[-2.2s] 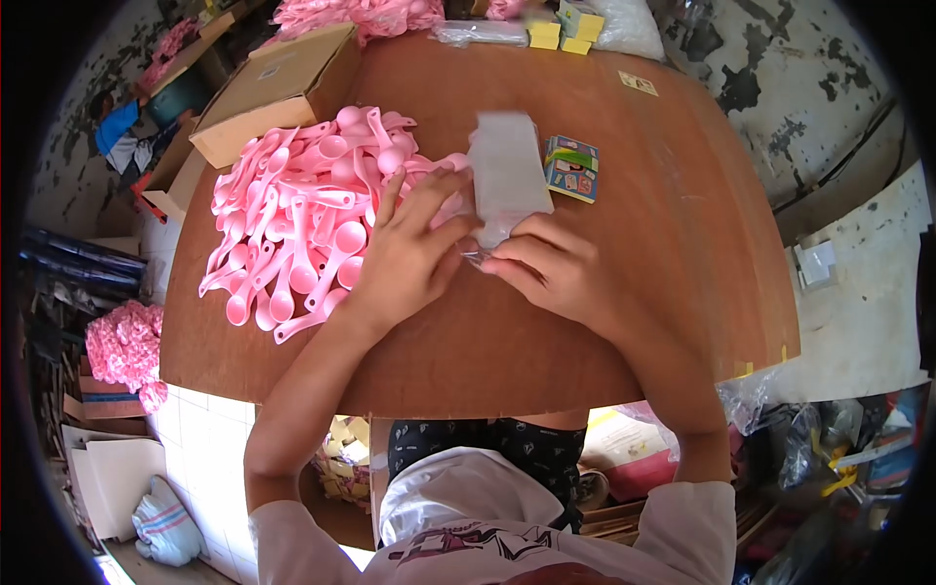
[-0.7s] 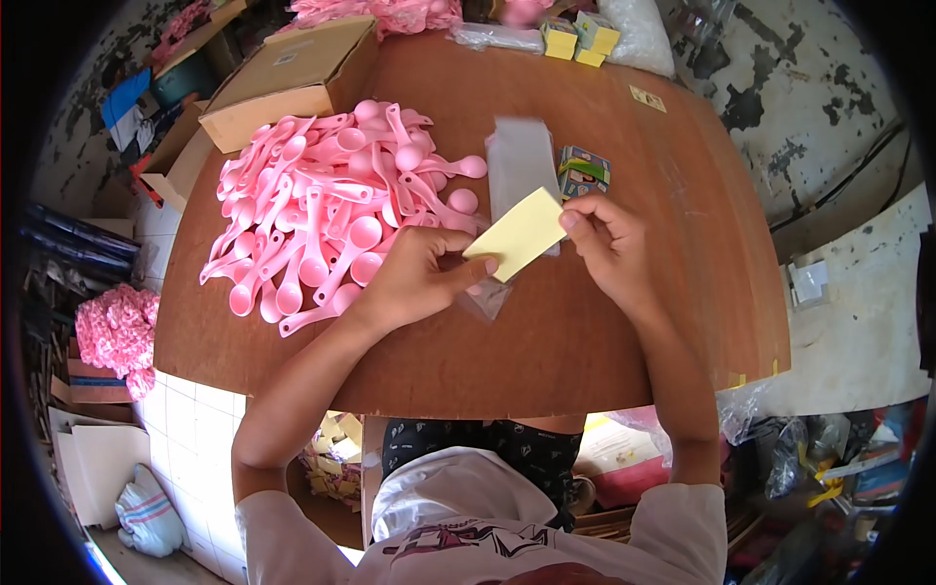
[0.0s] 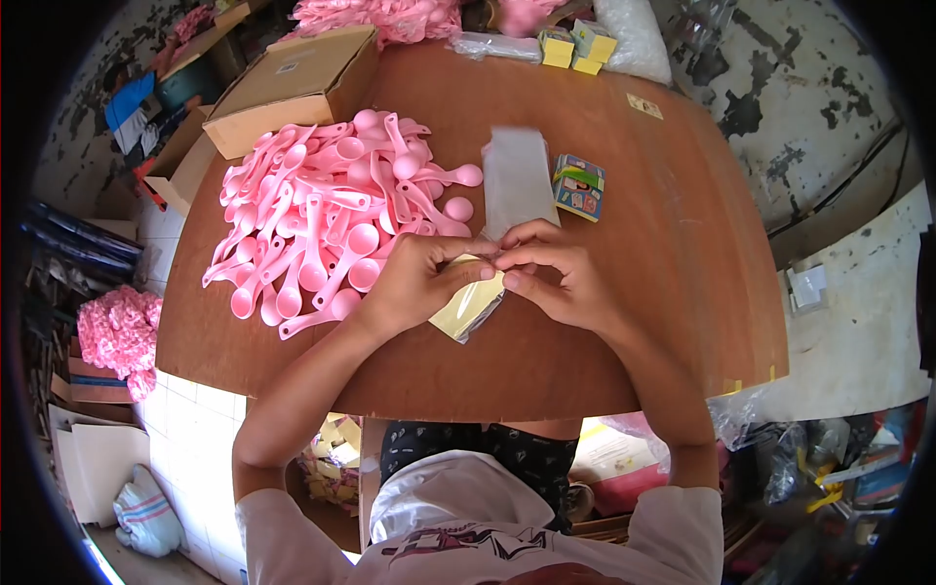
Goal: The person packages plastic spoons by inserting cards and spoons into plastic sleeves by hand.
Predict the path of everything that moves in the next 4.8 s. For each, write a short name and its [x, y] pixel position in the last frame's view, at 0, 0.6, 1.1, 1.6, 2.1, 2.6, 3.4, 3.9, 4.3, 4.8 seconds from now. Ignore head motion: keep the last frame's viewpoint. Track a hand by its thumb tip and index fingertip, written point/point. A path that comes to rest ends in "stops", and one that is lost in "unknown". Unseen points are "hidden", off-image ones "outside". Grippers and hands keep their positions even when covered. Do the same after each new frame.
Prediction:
clear plastic sleeve: [475, 292] [489, 281] [499, 265] [502, 268] [500, 259] [492, 266] [423, 162] [388, 146] [437, 220] [488, 276]
yellow-backed printed card: [468, 300] [482, 289] [494, 278] [504, 255] [498, 251] [483, 274] [412, 211] [383, 189] [420, 248] [467, 292]
pink plastic spoon: hidden hidden hidden hidden hidden hidden hidden [415, 254] [588, 184] [574, 211]
left hand: [490, 270]/[495, 248] [532, 238]/[537, 228] [545, 207]/[550, 198] [512, 260]/[509, 229] [504, 263]/[505, 229] [503, 268]/[508, 222] [441, 165]/[429, 134] [405, 142]/[391, 125] [458, 212]/[455, 171] [499, 284]/[513, 231]
right hand: [508, 274]/[500, 261] [518, 271]/[510, 245] [526, 252]/[521, 226] [551, 223]/[543, 206] [543, 231]/[539, 211] [525, 258]/[516, 244] [462, 273]/[452, 262] [428, 270]/[428, 254] [621, 175]/[605, 171] [621, 179]/[592, 183]

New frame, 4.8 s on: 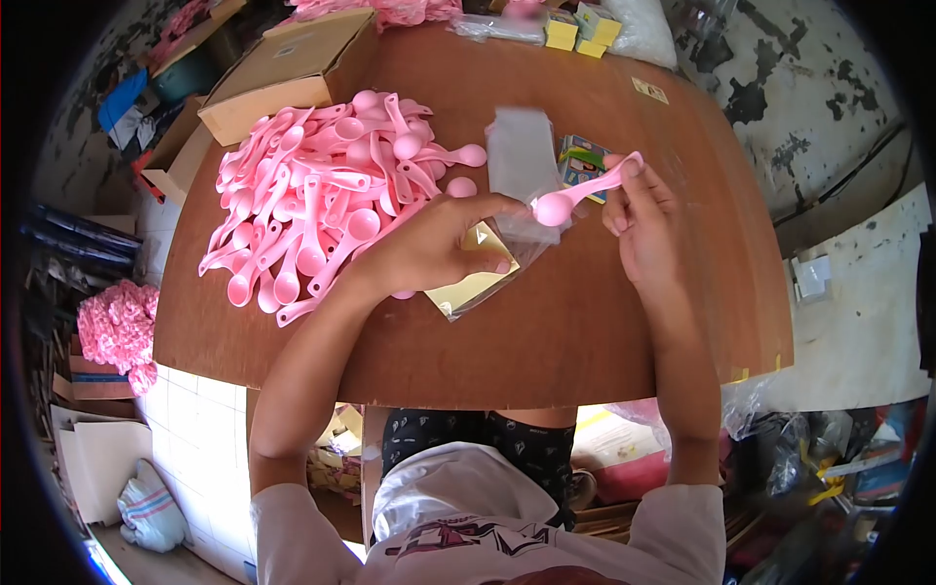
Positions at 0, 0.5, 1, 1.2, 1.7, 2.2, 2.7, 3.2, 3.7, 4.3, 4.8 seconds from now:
clear plastic sleeve: [494, 257] [498, 253] [487, 263] [488, 266] [494, 262] [573, 140] [507, 274] [506, 306] [506, 308] stops
yellow-backed printed card: [472, 273] [471, 270] [456, 286] [459, 289] [472, 289] [565, 153] [493, 302] [491, 333] [485, 337] stops
pink plastic spoon: [584, 190] [592, 187] [540, 217] [543, 216] [537, 225] [569, 135] [498, 252] [507, 280] stops
left hand: [506, 266]/[520, 211] [499, 264]/[524, 199] [501, 264]/[522, 195] [506, 272]/[528, 198] [522, 276]/[532, 187] [492, 185]/[478, 123] [511, 216]/[521, 196] [514, 247]/[537, 222] [507, 257]/[544, 228] [510, 252]/[538, 228] [517, 253]/[544, 227]
right hand: [633, 158]/[602, 162] [639, 156]/[611, 158] [579, 186]/[570, 185] [582, 184]/[574, 184] [563, 202]/[552, 195] [623, 130]/[617, 111] [556, 199]/[542, 199] [546, 224]/[548, 216] [577, 217]/[577, 209] [552, 228]/[556, 223] [550, 232]/[557, 227]

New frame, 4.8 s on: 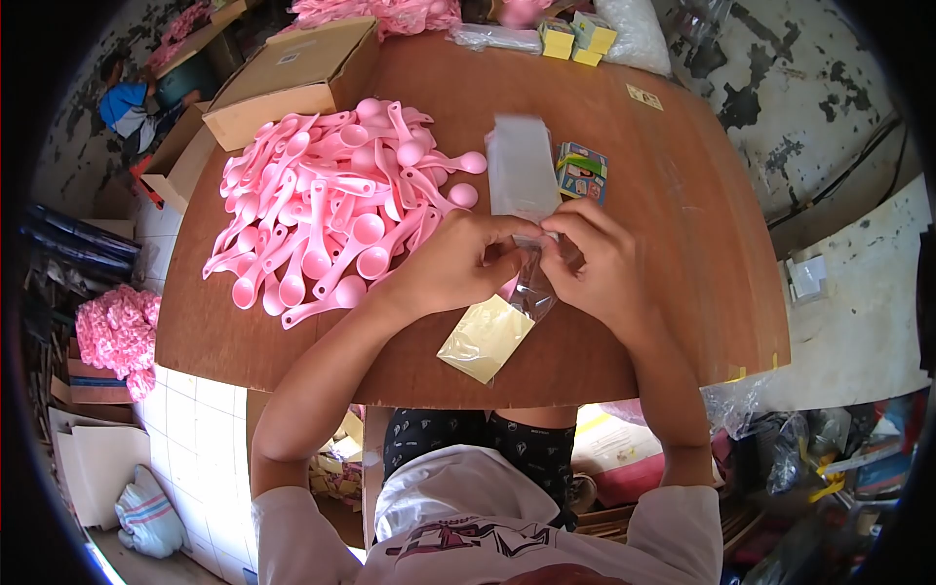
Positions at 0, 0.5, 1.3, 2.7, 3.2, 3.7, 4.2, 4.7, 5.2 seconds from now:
clear plastic sleeve: [503, 313] [504, 313] [514, 270] [528, 235] [536, 267] [539, 281] [536, 280] [532, 270] [531, 264]
yellow-backed printed card: [486, 338] [486, 338] [487, 305] [522, 266] [532, 284] [537, 296] [533, 295] [528, 286] [531, 274]
pink plastic spoon: [509, 288] [505, 275] [498, 255] [518, 224] [523, 231] [524, 241] [523, 243] [521, 233] [518, 224]
left hand: [518, 255]/[544, 230] [515, 256]/[539, 230] [501, 218]/[519, 185] [515, 211]/[522, 195] [519, 216]/[530, 196] [517, 232]/[536, 221] [522, 227]/[528, 235] [524, 244]/[527, 230] [516, 245]/[531, 213]
right hand: [550, 235]/[557, 230] [552, 235]/[556, 230] [625, 185]/[616, 181] [562, 210]/[553, 202] [579, 223]/[568, 217] [583, 230]/[568, 228] [587, 235]/[564, 228] [556, 241]/[558, 226] [554, 242]/[557, 213]

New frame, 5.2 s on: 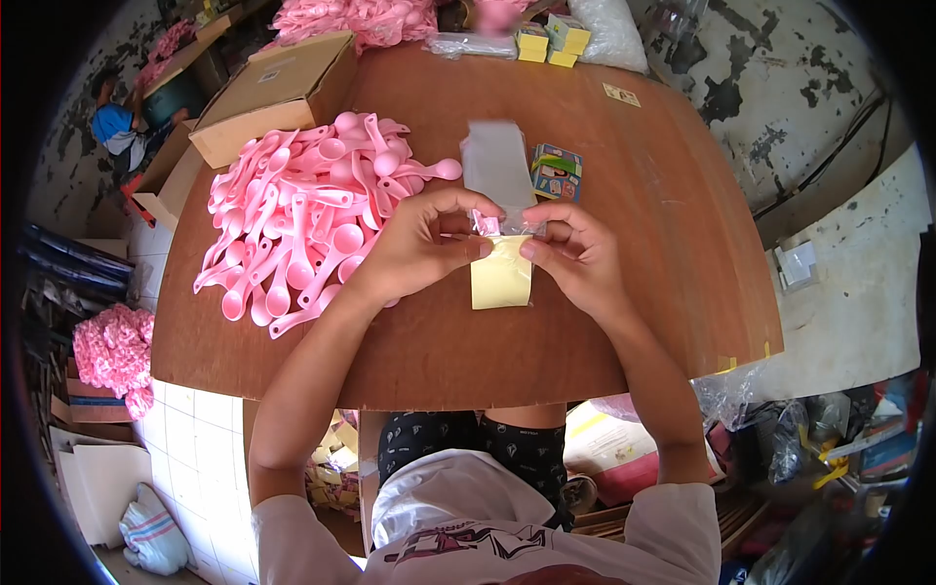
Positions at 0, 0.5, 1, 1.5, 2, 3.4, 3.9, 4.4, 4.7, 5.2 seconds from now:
clear plastic sleeve: [502, 263] [505, 260] [500, 250] [492, 235] [489, 236] hidden hidden hidden hidden hidden
yellow-backed printed card: [502, 273] [505, 270] [500, 260] [492, 247] [490, 247] hidden hidden hidden hidden hidden
pink plastic spoon: [487, 225] [487, 220] [479, 211] [468, 199] [469, 200] hidden hidden hidden hidden hidden
left hand: [486, 245]/[498, 213] [483, 247]/[498, 205] [478, 238]/[491, 194] [472, 225]/[480, 182] [471, 228]/[482, 183] [341, 438]/[353, 418] [516, 539]/[532, 533] outside outside [486, 288]/[496, 309]
right hand: [524, 241]/[525, 212] [529, 232]/[530, 206] [531, 208]/[540, 167] [606, 139]/[598, 129] [651, 144]/[651, 150] [598, 222]/[595, 213] [589, 225]/[585, 217] [579, 215]/[574, 206] [527, 194]/[523, 185] [511, 203]/[520, 204]

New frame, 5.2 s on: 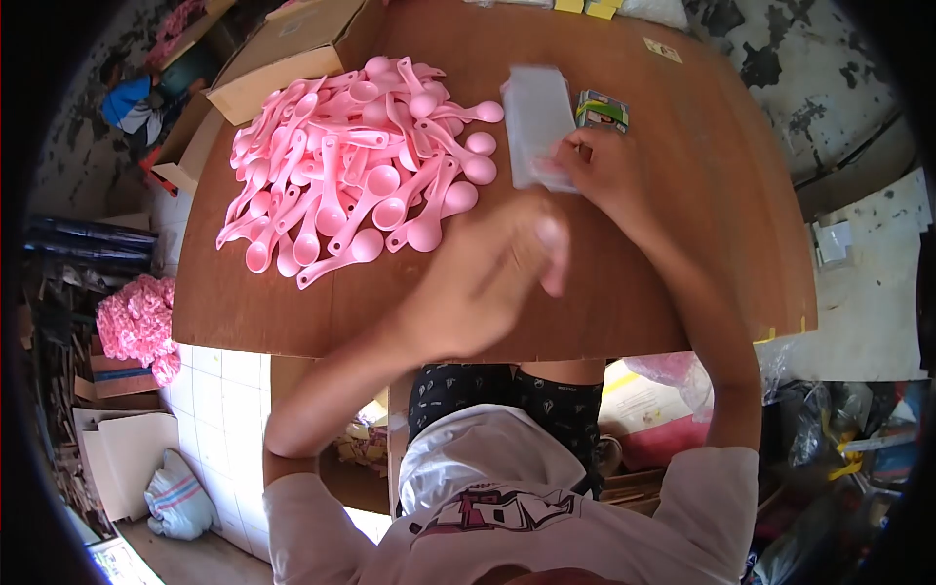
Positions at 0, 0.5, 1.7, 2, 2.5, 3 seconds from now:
clear plastic sleeve: [541, 123] [545, 122] [464, 106] [496, 170] [506, 199] [528, 202]
yellow-backed printed card: [603, 113] [603, 113] [611, 108] [583, 115] [548, 148] [522, 179]
left hand: [550, 224]/[556, 250] [548, 193]/[553, 165] [488, 121]/[487, 102] [510, 156]/[512, 122] [517, 173]/[525, 141] [537, 179]/[544, 151]
right hand: [559, 146]/[568, 148] [586, 126]/[593, 133] [628, 122]/[632, 113] [632, 120]/[624, 115] [592, 135]/[586, 131] [563, 166]/[556, 155]

